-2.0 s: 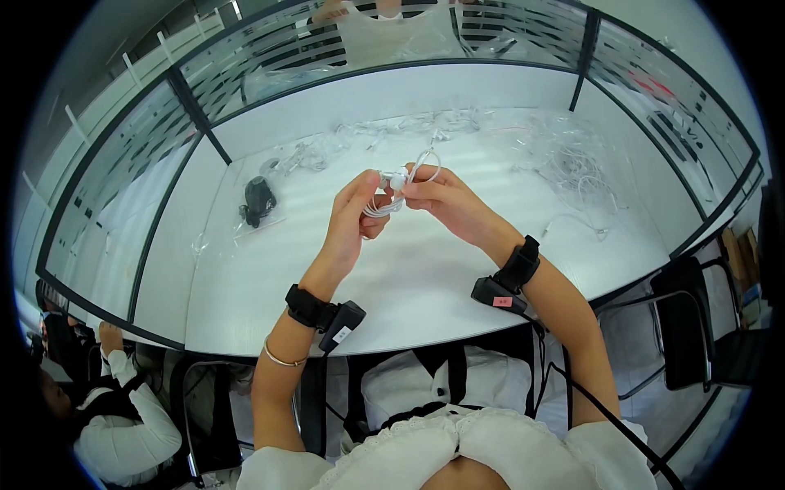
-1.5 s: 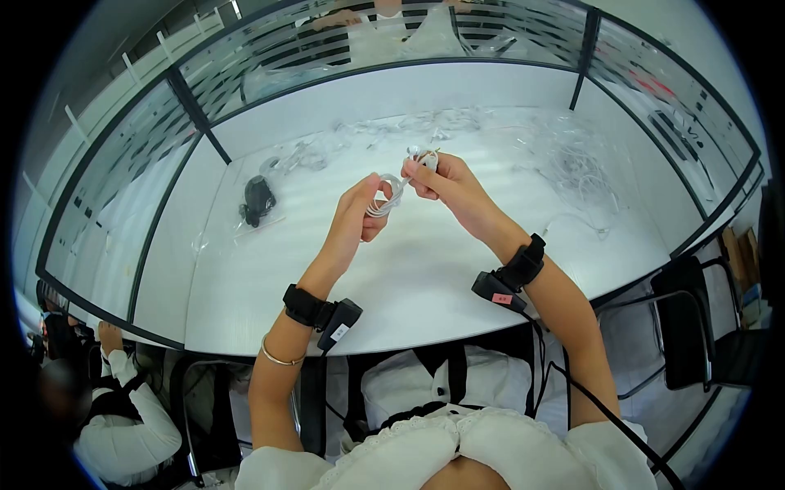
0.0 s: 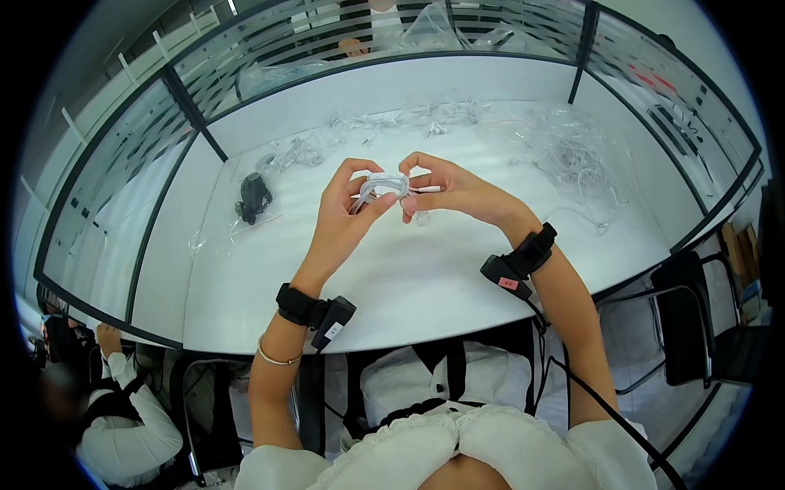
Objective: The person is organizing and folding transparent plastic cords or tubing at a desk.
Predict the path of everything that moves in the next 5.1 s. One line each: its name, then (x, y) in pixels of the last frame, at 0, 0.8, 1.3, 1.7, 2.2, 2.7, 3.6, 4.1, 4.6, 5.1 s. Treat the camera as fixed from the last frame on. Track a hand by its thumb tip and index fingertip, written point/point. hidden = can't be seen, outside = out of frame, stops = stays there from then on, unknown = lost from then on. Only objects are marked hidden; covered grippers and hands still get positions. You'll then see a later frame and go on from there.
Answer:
white wired earphones: (388, 187) (391, 191) (384, 188) (384, 192) (388, 209) (393, 220) (402, 201) (402, 196) (402, 201) (396, 201)
left hand: (392, 197)/(379, 171) (374, 181)/(379, 190) (363, 179)/(375, 185) (395, 198)/(386, 185) (374, 232)/(363, 206) (369, 237)/(369, 213) (391, 212)/(373, 212) (380, 197)/(374, 202) (392, 217)/(391, 210) (381, 202)/(377, 204)
right hand: (409, 197)/(404, 195) (410, 197)/(408, 217) (406, 180)/(409, 200) (401, 184)/(403, 199) (417, 209)/(422, 223) (437, 221)/(450, 232) (423, 178)/(423, 206) (420, 172)/(416, 184) (411, 183)/(414, 189) (408, 180)/(409, 200)

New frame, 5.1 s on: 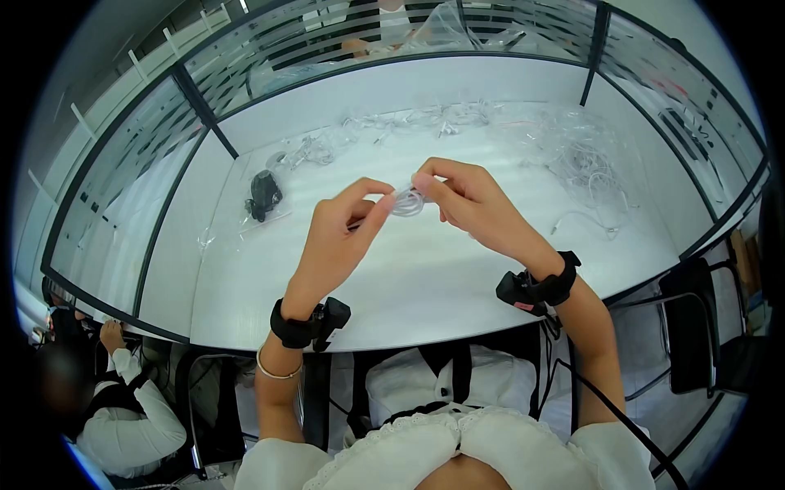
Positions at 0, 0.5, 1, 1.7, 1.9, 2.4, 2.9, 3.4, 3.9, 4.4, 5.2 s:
white wired earphones: (407, 202) (408, 246) (410, 224) (403, 216) (396, 216) (391, 209) (392, 215) (405, 217) (392, 182) (402, 210) (397, 189)
left hand: (392, 202)/(388, 204) (382, 255)/(369, 245) (393, 240)/(398, 205) (381, 214)/(385, 211) (375, 212)/(384, 206) (403, 212)/(392, 201) (391, 221)/(391, 209) (392, 217)/(386, 217) (362, 170)/(374, 189) (385, 219)/(379, 207) (402, 205)/(397, 187)
right hand: (419, 181)/(420, 201) (436, 258)/(455, 279) (440, 239)/(442, 249) (415, 211)/(416, 203) (410, 218)/(412, 207) (413, 217)/(416, 201) (412, 226)/(414, 211) (416, 210)/(415, 209) (407, 195)/(403, 193) (433, 203)/(442, 229) (429, 189)/(442, 218)

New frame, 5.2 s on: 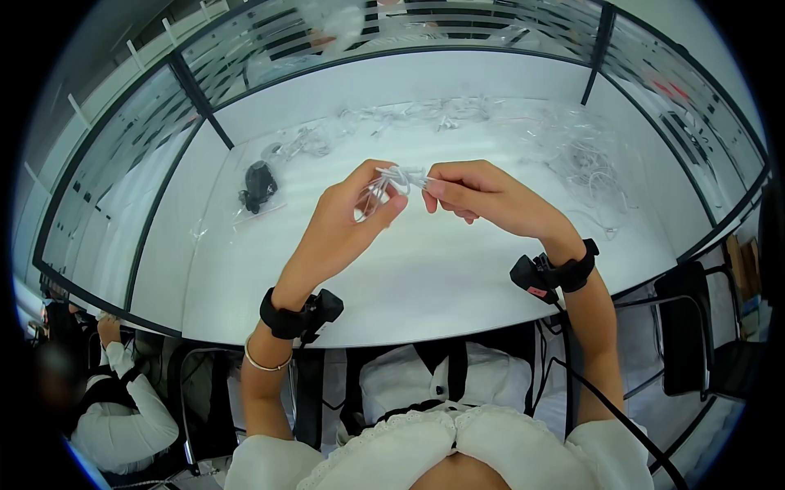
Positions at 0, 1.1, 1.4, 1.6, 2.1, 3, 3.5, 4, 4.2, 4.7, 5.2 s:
white wired earphones: (397, 181) (396, 182) (409, 176) (407, 182) (412, 189) (408, 183) (415, 182) (416, 184) (413, 187) (417, 192) (399, 171)
left hand: (402, 198)/(397, 179) (401, 186)/(392, 158) (402, 185)/(392, 168) (403, 186)/(395, 174) (405, 191)/(400, 191) (402, 185)/(399, 186) (402, 194)/(403, 194) (403, 182)/(403, 191) (398, 176)/(406, 188) (398, 192)/(399, 183) (369, 165)/(375, 160)
right hand: (431, 182)/(443, 213) (420, 187)/(431, 210) (435, 163)/(457, 192) (429, 173)/(455, 199) (424, 179)/(440, 201) (414, 188)/(422, 182) (426, 173)/(428, 179) (432, 182)/(444, 184) (431, 183)/(445, 180) (429, 193)/(442, 193) (436, 174)/(440, 182)

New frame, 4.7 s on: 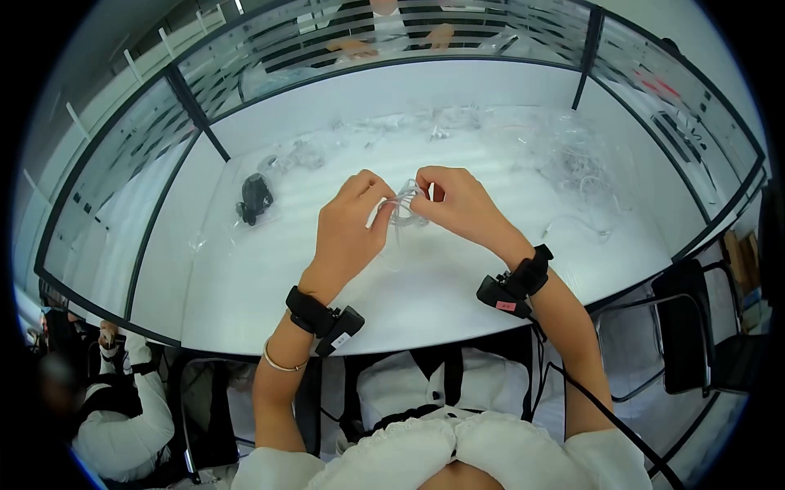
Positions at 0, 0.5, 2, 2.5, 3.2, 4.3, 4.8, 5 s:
white wired earphones: (405, 202) (387, 182) (404, 168) (361, 133) (424, 175) (439, 76) (436, 83) (418, 94)
left hand: (387, 202)/(387, 194) (358, 177)/(364, 172) (388, 129)/(420, 143) (381, 121)/(363, 167) (424, 145)/(425, 205) (389, 96)/(396, 138) (370, 111)/(374, 149) (356, 101)/(344, 134)
right hand: (417, 202)/(430, 202) (423, 184)/(427, 192) (421, 179)/(412, 198) (426, 179)/(400, 161) (446, 113)/(444, 142) (513, 59)/(507, 93) (510, 65)/(510, 80) (487, 97)/(501, 103)

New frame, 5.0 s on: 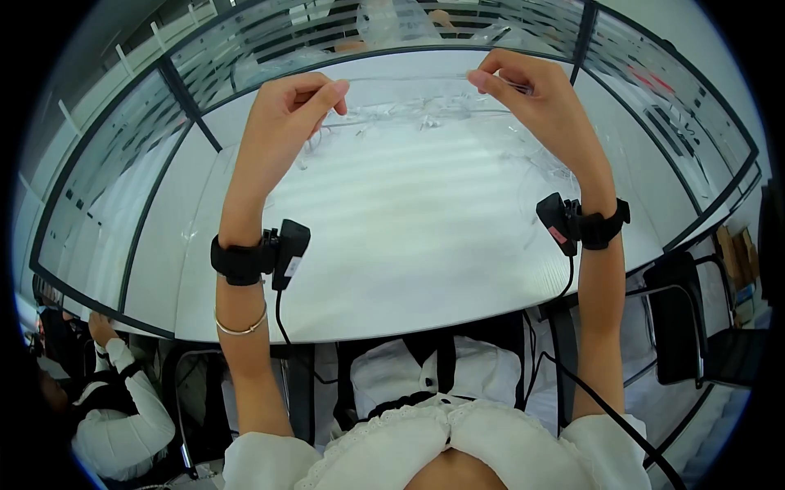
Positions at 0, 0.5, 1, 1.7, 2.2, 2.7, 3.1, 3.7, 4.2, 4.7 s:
white wired earphones: (407, 78) (410, 68) (405, 96) (415, 77) (376, 133) (400, 150) (418, 145) (317, 76) (359, 43) (382, 45)
left hand: (346, 85)/(334, 117) (292, 75)/(286, 123) (317, 96)/(310, 136) (318, 115)/(328, 135) (327, 129)/(327, 111) (384, 156)/(386, 144) (401, 147)/(395, 141) (212, 46)/(227, 41) (253, 42)/(258, 36) (324, 83)/(307, 94)
right hand: (475, 81)/(490, 88) (526, 56)/(510, 81) (495, 98)/(519, 113) (516, 61)/(501, 90) (400, 126)/(399, 153) (402, 134)/(397, 163) (421, 129)/(420, 162) (459, 125)/(451, 141) (437, 100)/(422, 95) (547, 15)/(539, 53)

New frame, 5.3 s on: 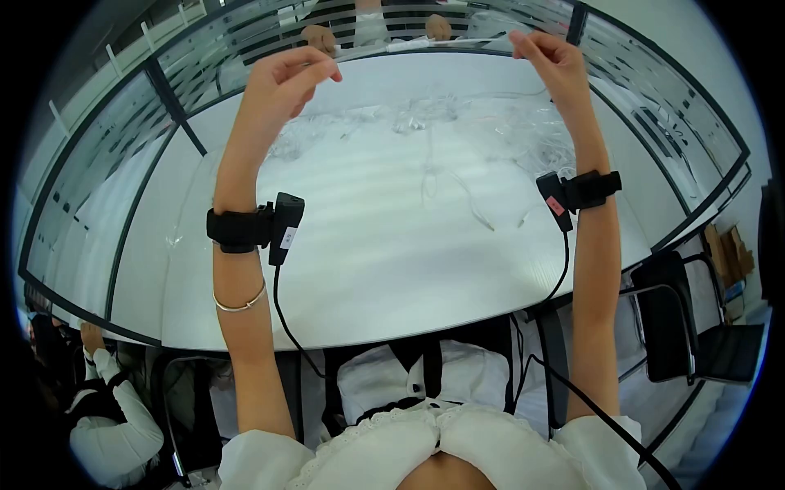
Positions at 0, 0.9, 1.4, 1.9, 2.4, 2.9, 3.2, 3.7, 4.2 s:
white wired earphones: (413, 45) (457, 18) (481, 20) (520, 21) (507, 27) (404, 38) (404, 46) (305, 140) (329, 165)
left hand: (331, 65)/(331, 81) outside outside outside (135, 18)/(145, 13) (100, 66)/(112, 58) (88, 77)/(99, 68) (125, 56)/(143, 45) (214, 38)/(237, 36)
right hand: (513, 36)/(521, 58) (500, 58)/(479, 78) (521, 49)/(511, 73) (542, 44)/(543, 69) (599, 91)/(593, 105) (620, 130)/(618, 143) (626, 138)/(624, 154) (556, 150)/(567, 160) (490, 81)/(502, 103)

